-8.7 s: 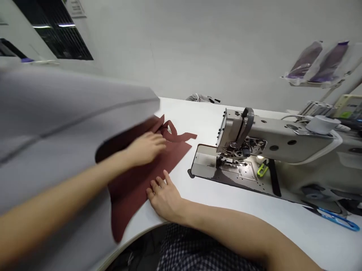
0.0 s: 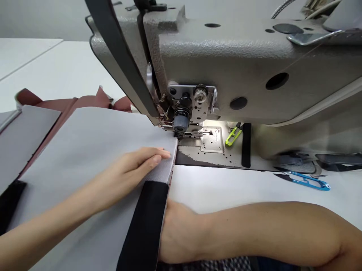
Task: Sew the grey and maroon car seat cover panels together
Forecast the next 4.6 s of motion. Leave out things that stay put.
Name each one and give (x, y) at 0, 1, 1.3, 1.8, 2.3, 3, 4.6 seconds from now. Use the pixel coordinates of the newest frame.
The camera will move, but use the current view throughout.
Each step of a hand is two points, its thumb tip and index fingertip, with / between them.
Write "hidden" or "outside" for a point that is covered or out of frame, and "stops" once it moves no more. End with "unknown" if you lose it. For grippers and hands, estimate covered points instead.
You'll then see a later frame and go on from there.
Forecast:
grey and maroon car seat cover: (90, 181) (96, 171) (95, 165) (87, 165) (88, 165) (84, 169) (82, 180)
left hand: (163, 161)/(170, 158) (169, 164)/(176, 160) (169, 157)/(176, 156) (170, 146)/(178, 147) (168, 158)/(176, 153) (169, 148)/(176, 145) (176, 162)/(177, 146)
right hand: (144, 239)/(139, 239) (158, 209)/(162, 211) (159, 194)/(160, 197) (162, 179)/(158, 179) (163, 193)/(163, 195) (163, 184)/(164, 182) (203, 135)/(204, 140)

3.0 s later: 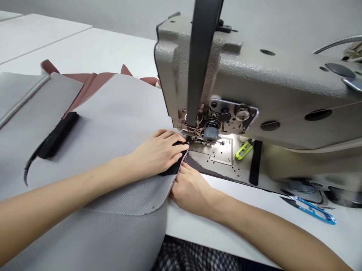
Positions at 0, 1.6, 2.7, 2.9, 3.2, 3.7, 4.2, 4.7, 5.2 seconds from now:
grey and maroon car seat cover: (99, 158) (95, 169) (84, 150) (85, 146) (93, 160) (102, 155) (96, 152) (97, 152) (99, 149)
left hand: (182, 152)/(187, 149) (185, 166)/(187, 150) unknown
right hand: (170, 186)/(169, 184) (217, 144)/(215, 150) (189, 173)/(181, 171) (183, 179)/(182, 182) (183, 179)/(179, 173) (181, 184)/(178, 178) (183, 182)/(178, 180) (184, 179)/(181, 174) (185, 175)/(181, 167)

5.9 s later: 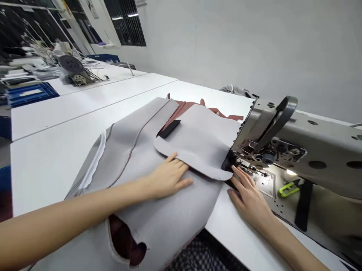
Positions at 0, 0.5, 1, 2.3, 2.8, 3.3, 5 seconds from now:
grey and maroon car seat cover: (153, 169) (133, 193) (171, 153) (193, 141) (186, 141) (191, 141) (182, 155)
left hand: (192, 182)/(190, 170) (240, 227)/(219, 219) unknown

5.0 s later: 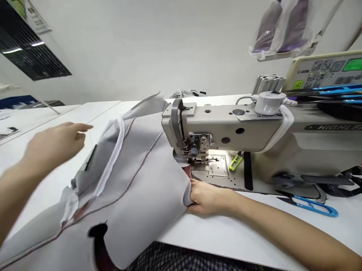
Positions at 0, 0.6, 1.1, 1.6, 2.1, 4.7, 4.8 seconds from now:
grey and maroon car seat cover: (124, 188) (117, 174) (122, 166) (127, 163) (126, 164) (132, 154) (138, 153)
right hand: (185, 210)/(186, 211) (182, 207)/(178, 203) (181, 204)/(177, 202) (181, 202)/(178, 202) (184, 195)/(178, 194) (170, 223)/(163, 226) (171, 224)/(166, 228)

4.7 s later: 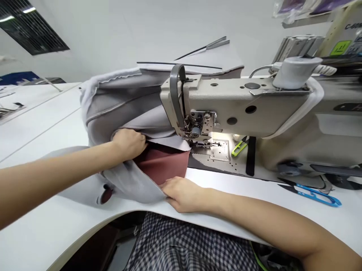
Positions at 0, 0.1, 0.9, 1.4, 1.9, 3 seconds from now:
grey and maroon car seat cover: (130, 132) (136, 131) (132, 133) (134, 137) (133, 139) (131, 140)
left hand: (143, 140)/(136, 144) (153, 135)/(150, 134) unknown
right hand: (168, 199)/(161, 201) (169, 200)/(165, 202) (177, 182)/(171, 170) (179, 182)/(176, 173) (180, 178)/(176, 171) (175, 179)/(170, 177)

